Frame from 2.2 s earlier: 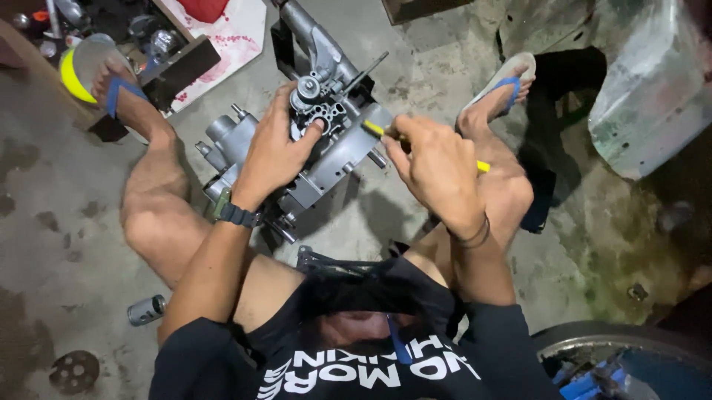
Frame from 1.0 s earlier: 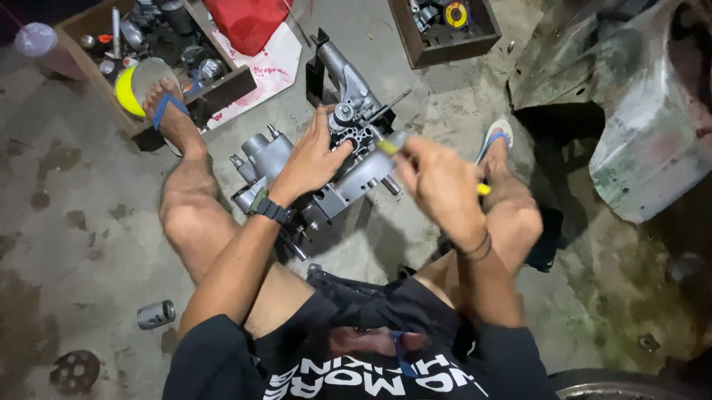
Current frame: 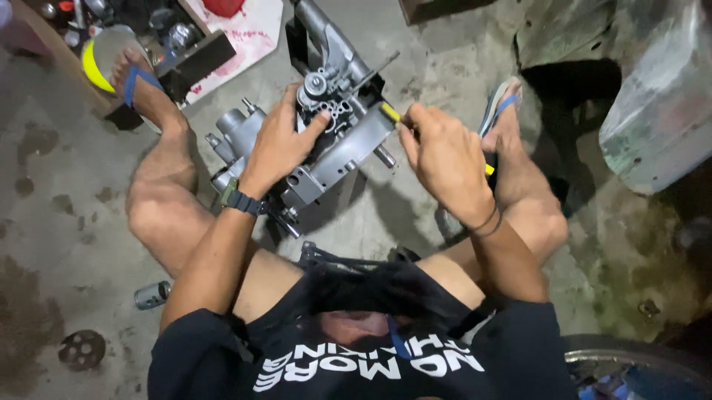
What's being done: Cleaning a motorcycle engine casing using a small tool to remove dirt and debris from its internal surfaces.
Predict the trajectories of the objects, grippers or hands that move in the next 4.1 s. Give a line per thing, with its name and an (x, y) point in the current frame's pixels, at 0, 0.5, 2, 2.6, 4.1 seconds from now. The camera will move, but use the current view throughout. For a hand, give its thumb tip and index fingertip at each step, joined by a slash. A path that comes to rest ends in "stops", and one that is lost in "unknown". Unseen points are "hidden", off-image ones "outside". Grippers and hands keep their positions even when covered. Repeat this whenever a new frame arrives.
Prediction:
small yellow-handled cleaning brush: (432, 136) (407, 163) (423, 130) (427, 129) (433, 146)
right hand: (404, 129)/(411, 126) (380, 160)/(384, 156) (394, 123)/(406, 121) (397, 123)/(410, 121) (406, 136)/(407, 142)

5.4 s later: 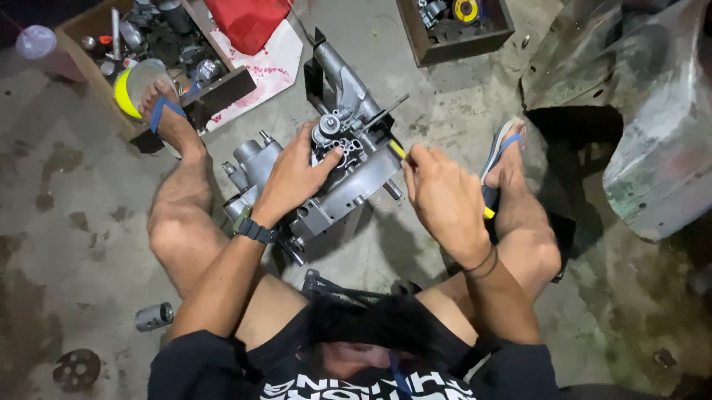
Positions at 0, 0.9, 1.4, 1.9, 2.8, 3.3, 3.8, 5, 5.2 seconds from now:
small yellow-handled cleaning brush: (437, 176) (442, 205) (449, 181) (437, 186) (426, 196) (426, 199) (432, 194) (426, 192) (410, 208)
left hand: (341, 151)/(320, 129) (336, 151)/(318, 131) (309, 165)/(307, 148) (326, 210)/(307, 148) (324, 252)/(318, 173) (318, 250)/(317, 185) (318, 248)/(319, 186) (316, 248)/(320, 195) (315, 248)/(320, 197)
right hand: (407, 166)/(414, 168) (409, 196)/(414, 196) (421, 175)/(429, 177) (410, 174)/(415, 176) (399, 187)/(400, 185) (397, 187)/(401, 189) (406, 183)/(410, 184) (398, 181)/(402, 180) (381, 200)/(386, 200)

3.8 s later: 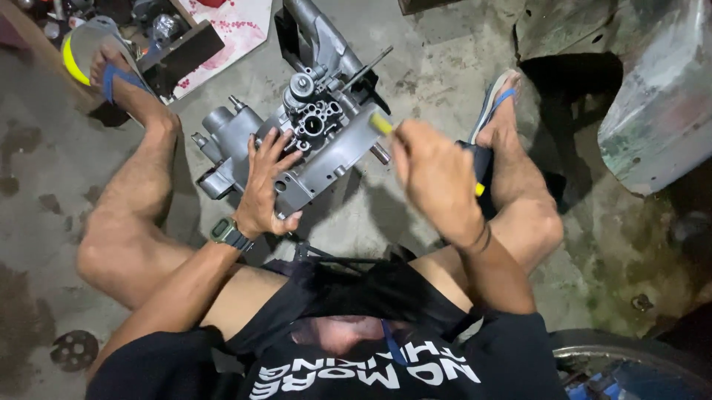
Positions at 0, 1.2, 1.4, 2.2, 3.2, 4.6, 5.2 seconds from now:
small yellow-handled cleaning brush: (425, 153) (418, 152) (402, 170) (423, 141) (433, 134) (400, 156) (403, 157)
right hand: (397, 143)/(401, 143) (388, 140)/(393, 139) (369, 162)/(375, 163) (396, 134)/(401, 133) (404, 129)/(410, 129) (367, 148)/(373, 151) (384, 155)/(372, 145)

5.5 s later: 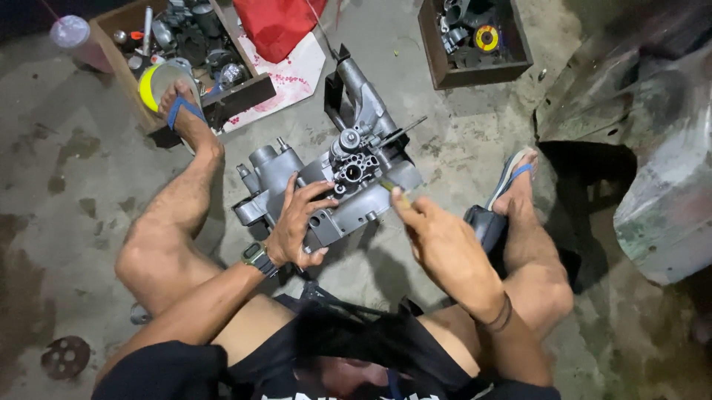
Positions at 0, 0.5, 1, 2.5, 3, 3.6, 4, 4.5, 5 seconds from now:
small yellow-handled cleaning brush: (426, 214) (441, 207) (452, 205) (428, 220) (437, 217) (435, 221) (417, 239) (452, 212) (455, 230)
right hand: (412, 226)/(393, 208) (423, 208)/(413, 209) (435, 195)/(426, 195) (415, 206)/(407, 216) (417, 203)/(406, 205) (415, 214)/(406, 212) (403, 237)/(388, 226) (438, 202)/(430, 192) (439, 221)/(425, 217)

